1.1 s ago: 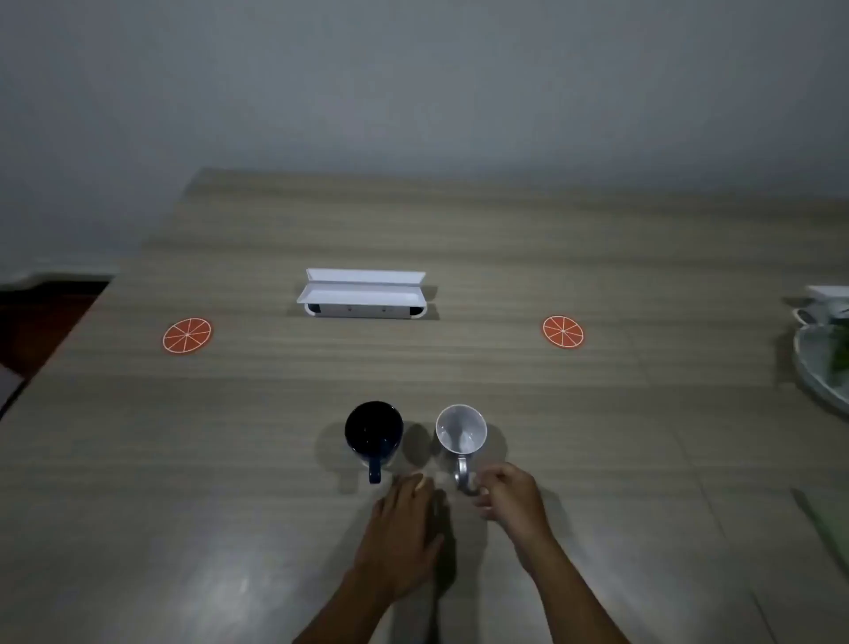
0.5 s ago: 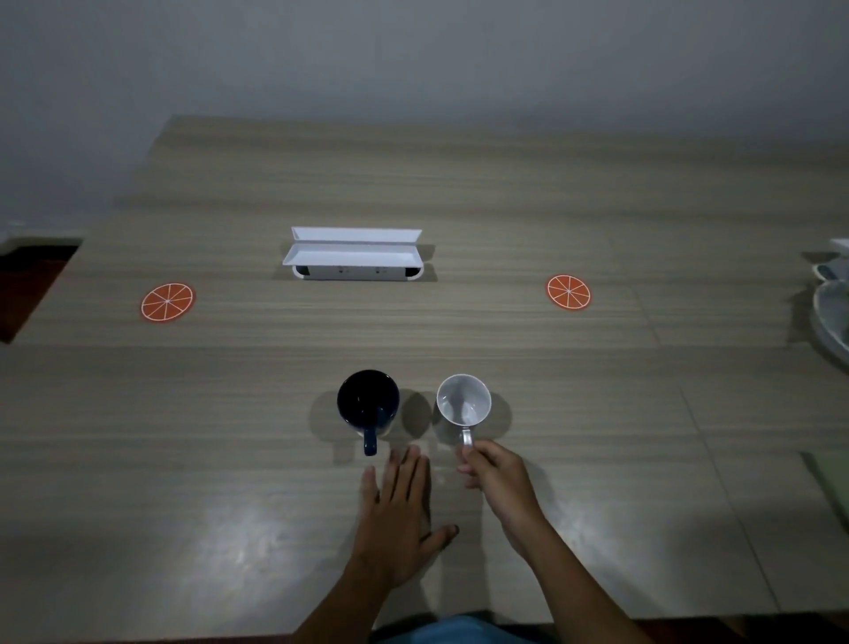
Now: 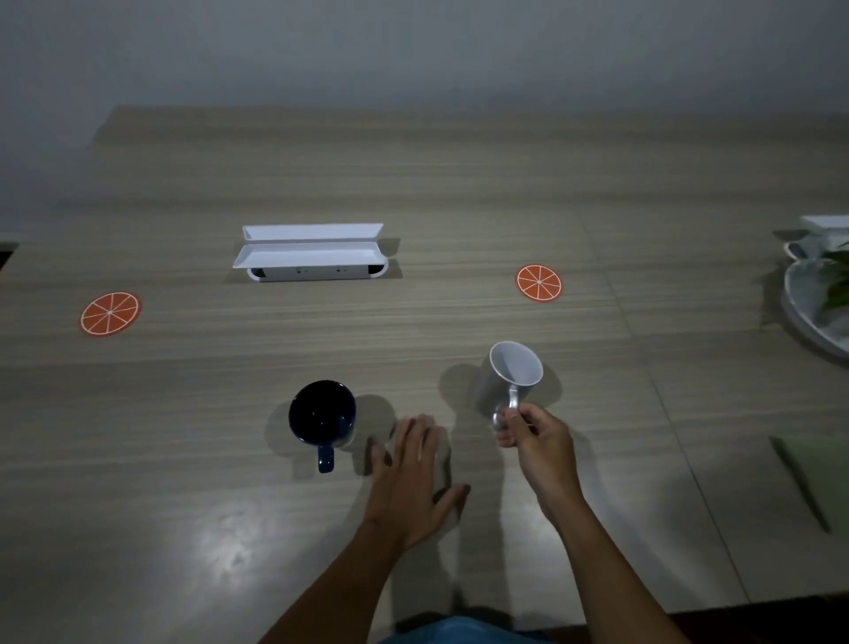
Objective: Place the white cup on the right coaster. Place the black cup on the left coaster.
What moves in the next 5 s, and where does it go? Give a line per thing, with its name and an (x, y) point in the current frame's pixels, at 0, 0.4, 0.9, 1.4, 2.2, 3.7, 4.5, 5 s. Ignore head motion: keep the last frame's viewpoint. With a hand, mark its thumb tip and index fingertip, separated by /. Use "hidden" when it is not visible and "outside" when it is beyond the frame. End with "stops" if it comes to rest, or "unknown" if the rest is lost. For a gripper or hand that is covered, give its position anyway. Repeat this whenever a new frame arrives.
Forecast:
white cup: (509, 377) (551, 323) (563, 271) (556, 263) stops
black cup: (324, 416) (324, 416) (324, 416) (324, 416) (324, 416) (324, 416) (324, 414) (279, 419)
left hand: (465, 481)/(433, 422) (504, 392)/(467, 346) (505, 384)/(471, 345) (504, 381)/(471, 346) (504, 380)/(471, 346) (446, 465)/(432, 425) (321, 462)/(326, 465) (255, 463)/(267, 474)
right hand: (509, 412)/(497, 417) (552, 353)/(541, 355) (568, 300)/(558, 298) (563, 286)/(555, 286) (560, 289)/(554, 287) (473, 451)/(483, 417) (402, 495)/(443, 438) (363, 489)/(381, 444)

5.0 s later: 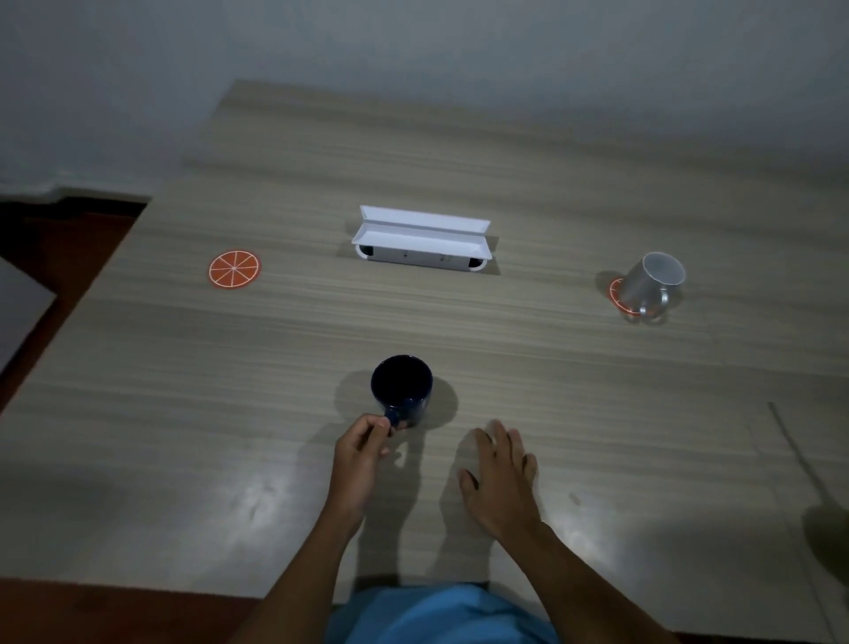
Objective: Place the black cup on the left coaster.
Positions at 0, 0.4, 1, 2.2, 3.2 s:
black cup: (402, 388) (279, 361) (217, 282) (212, 242) (215, 240)
left hand: (384, 424)/(396, 435) (265, 396)/(275, 407) (203, 315)/(207, 317) (203, 271)/(207, 270) (203, 267)/(207, 268)
right hand: (463, 466)/(480, 427) (332, 430)/(349, 383) (289, 416)/(318, 365) stops

